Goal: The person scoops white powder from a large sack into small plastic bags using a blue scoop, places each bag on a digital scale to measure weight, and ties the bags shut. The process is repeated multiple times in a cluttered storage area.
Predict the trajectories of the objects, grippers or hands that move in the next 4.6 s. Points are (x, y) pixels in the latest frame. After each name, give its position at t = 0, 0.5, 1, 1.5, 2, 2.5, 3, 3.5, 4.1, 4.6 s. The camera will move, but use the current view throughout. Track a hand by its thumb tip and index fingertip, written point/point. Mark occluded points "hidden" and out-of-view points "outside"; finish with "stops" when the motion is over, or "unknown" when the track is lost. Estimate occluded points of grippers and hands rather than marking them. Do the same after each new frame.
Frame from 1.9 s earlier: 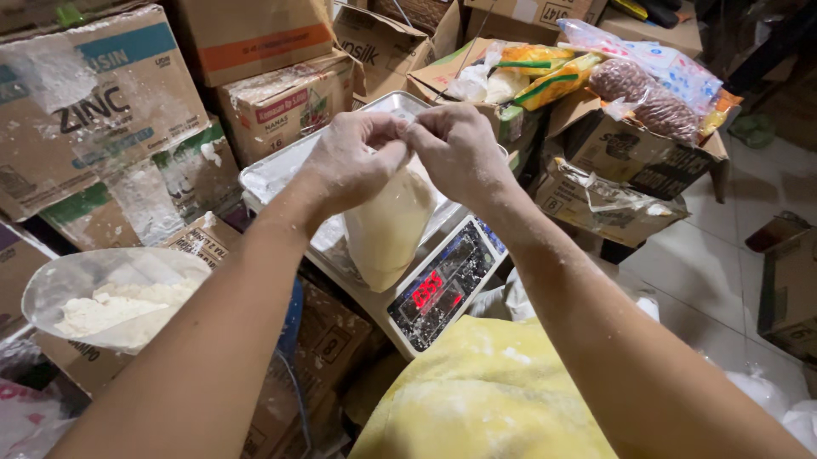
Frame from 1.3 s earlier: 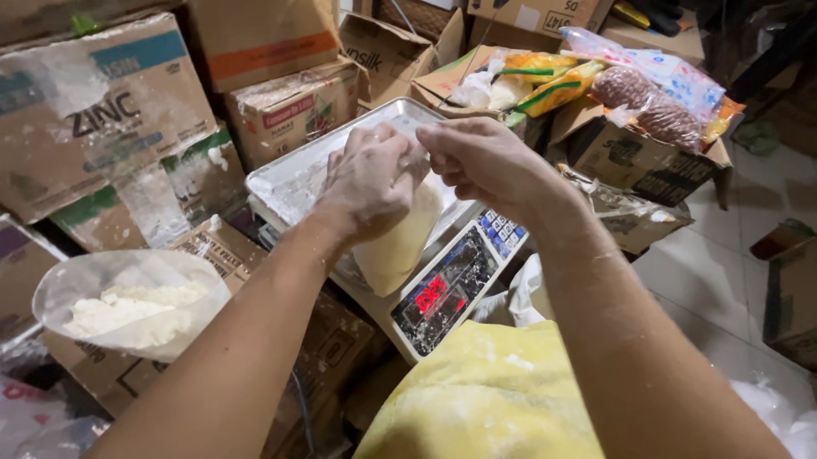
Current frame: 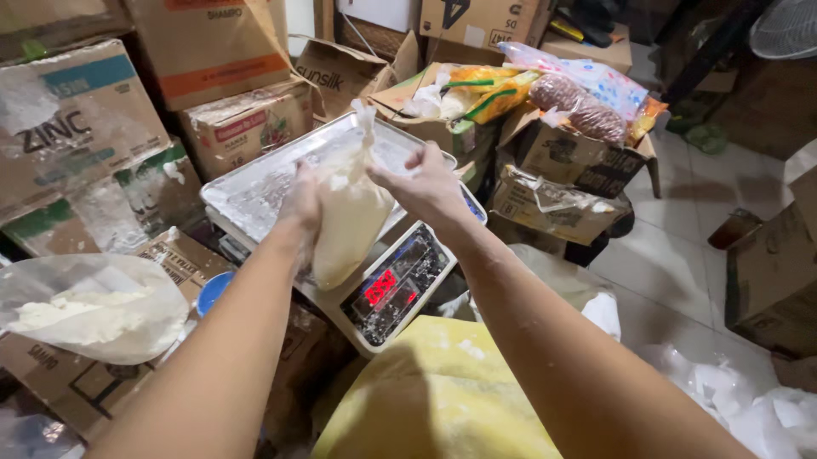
knotted clear bag of powder: (345, 219) (385, 196) (643, 242) outside outside outside outside outside hidden hidden
left hand: (305, 156)/(349, 170) (333, 152)/(359, 172) (579, 211)/(554, 204) outside/(715, 412) outside outside/(719, 439) (686, 414)/(667, 398) (530, 320)/(523, 312) (318, 359)/(307, 345) outside
right hand: (370, 171)/(411, 169) (366, 220)/(381, 182) (594, 243)/(559, 224) outside outside outside (729, 444)/(724, 428) (587, 321)/(583, 306) (349, 357)/(346, 343) outside

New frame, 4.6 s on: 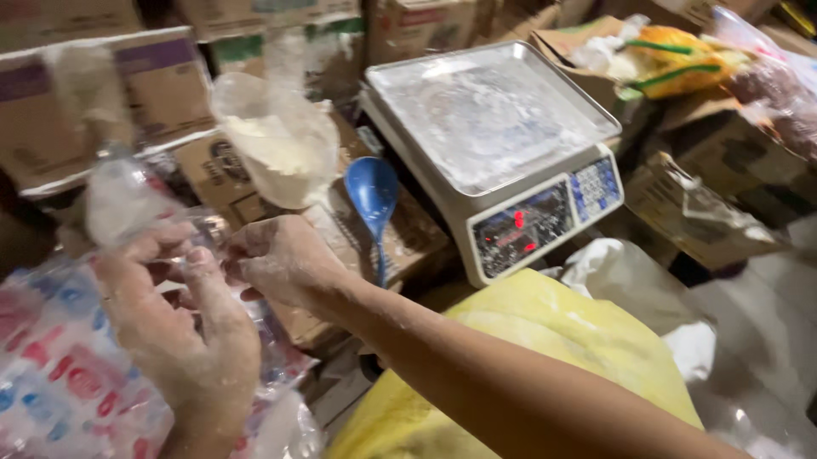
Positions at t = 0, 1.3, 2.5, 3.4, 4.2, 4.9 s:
open clear plastic bag: hidden hidden (209, 249) (233, 265) (280, 274) (424, 249)
red and blue printed pack of plastic bags: (70, 363) (4, 368) (2, 366) (43, 362) (64, 340) (76, 332)
left hand: (202, 266)/(180, 243) (98, 340)/(85, 329) (94, 337)/(17, 343) (272, 281)/(194, 243) (238, 255)/(235, 250) (235, 295)/(222, 272)
right hand: (228, 267)/(223, 265) (198, 334)/(203, 325) (174, 288)/(178, 282) (262, 243)/(276, 247) (320, 229)/(313, 233) (607, 149)/(589, 150)

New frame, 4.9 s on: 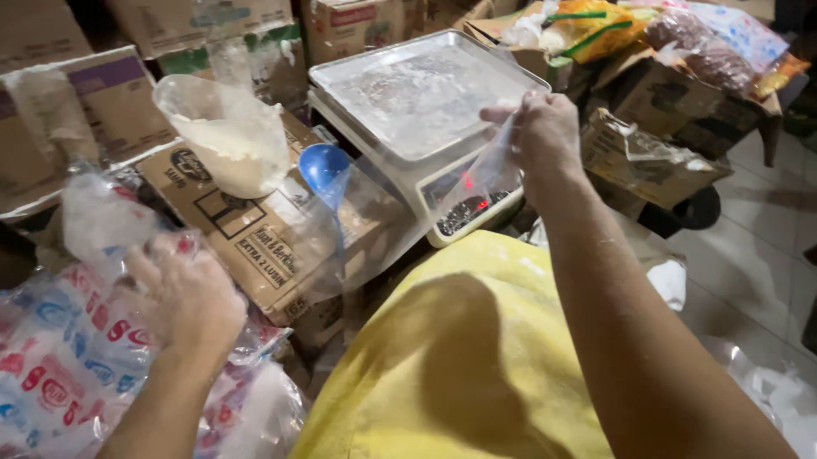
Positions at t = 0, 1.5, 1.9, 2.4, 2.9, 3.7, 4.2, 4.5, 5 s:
open clear plastic bag: (389, 217) (534, 259) (531, 229) (532, 227) (555, 203) (416, 189) (353, 200) (348, 199) (341, 194)
large translucent plastic scoop: (227, 136) (227, 136) (227, 136) (227, 136) (227, 136) (227, 136) (227, 136) (243, 138) (197, 133)
red and blue printed pack of plastic bags: (77, 357) (161, 318) stops
left hand: (218, 287)/(203, 268) (521, 206)/(512, 212) (551, 238)/(535, 244) (503, 208)/(515, 205) (563, 219)/(512, 169) (350, 207)/(382, 185) (308, 221)/(325, 196) (289, 226)/(308, 208) (284, 213)/(304, 196)
right hand: (532, 92)/(518, 96) (615, 224)/(620, 220) (579, 222)/(560, 229) (586, 240)/(583, 234) (646, 174)/(636, 171) (376, 119)/(370, 99) (264, 112)/(290, 130) (294, 126)/(297, 141) (258, 114)/(245, 109)

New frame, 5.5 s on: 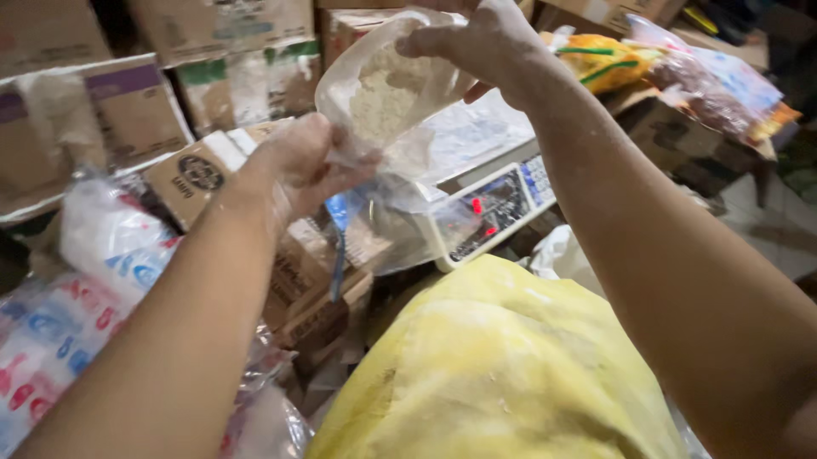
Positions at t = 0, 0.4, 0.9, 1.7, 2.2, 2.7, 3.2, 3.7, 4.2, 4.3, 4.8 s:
open clear plastic bag: (389, 204) (420, 187) (431, 186) (454, 101) (454, 127) stops
large translucent plastic scoop: (389, 83) (489, 77) (533, 63) (604, 192) (638, 230) (660, 263) (613, 287) hidden hidden hidden hidden
left hand: (345, 127)/(367, 128) (429, 116)/(445, 97) (458, 86)/(466, 84) (492, 26)/outside (550, 167)/(546, 126) (581, 231)/(578, 202) (573, 257)/(550, 224) (565, 264)/(534, 235) (549, 277)/(528, 246) (547, 278)/(528, 259) (549, 262)/(534, 255)
right hand: (400, 50)/(414, 15) (461, 85)/(483, 7) (542, 38)/outside (647, 183)/(601, 206) (661, 235)/(626, 241) (653, 271)/(716, 259) (582, 308)/(615, 271) (583, 318)/(603, 290) (555, 333)/(575, 313) (551, 332)/(570, 314) (535, 321)/(556, 314)

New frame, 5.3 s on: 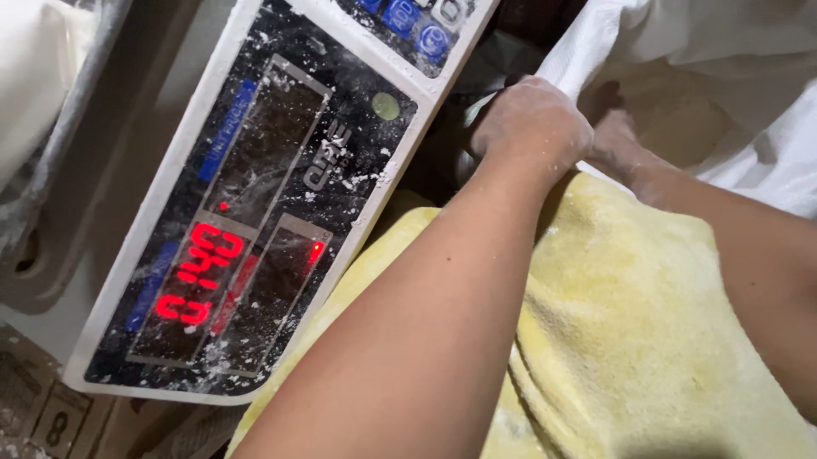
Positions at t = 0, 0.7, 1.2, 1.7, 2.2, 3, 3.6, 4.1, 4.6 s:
open clear plastic bag: (32, 77) (32, 77) (32, 77) (32, 77) (32, 77) outside outside outside outside
large translucent plastic scoop: hidden (622, 124) (682, 85) outside (656, 57) hidden hidden hidden hidden
left hand: (565, 127)/(526, 96) (580, 116)/(528, 54) (627, 173)/(576, 86) (696, 240)/(651, 138) (393, 330)/(317, 163) unknown
right hand: (562, 133)/(599, 107) (651, 133)/(652, 91) (788, 92)/(761, 72) outside outside/(812, 20) unknown

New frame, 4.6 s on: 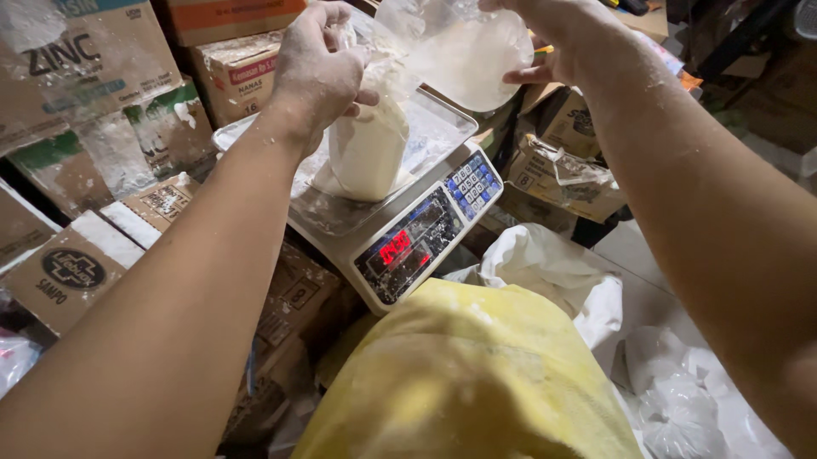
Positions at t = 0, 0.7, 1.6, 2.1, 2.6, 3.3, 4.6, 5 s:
large translucent plastic scoop: (462, 54) (462, 53) hidden hidden (434, 11) (401, 245) (93, 264) (93, 264)
left hand: (362, 57)/(356, 18) (364, 51)/(347, 8) (316, 75)/(312, 69) (325, 118)/(311, 104) (323, 128)/(320, 120) (308, 175)/(327, 213) (21, 190)/outside (329, 169)/(308, 163)
right hand: (483, 13)/(505, 11) outside/(508, 8) unknown

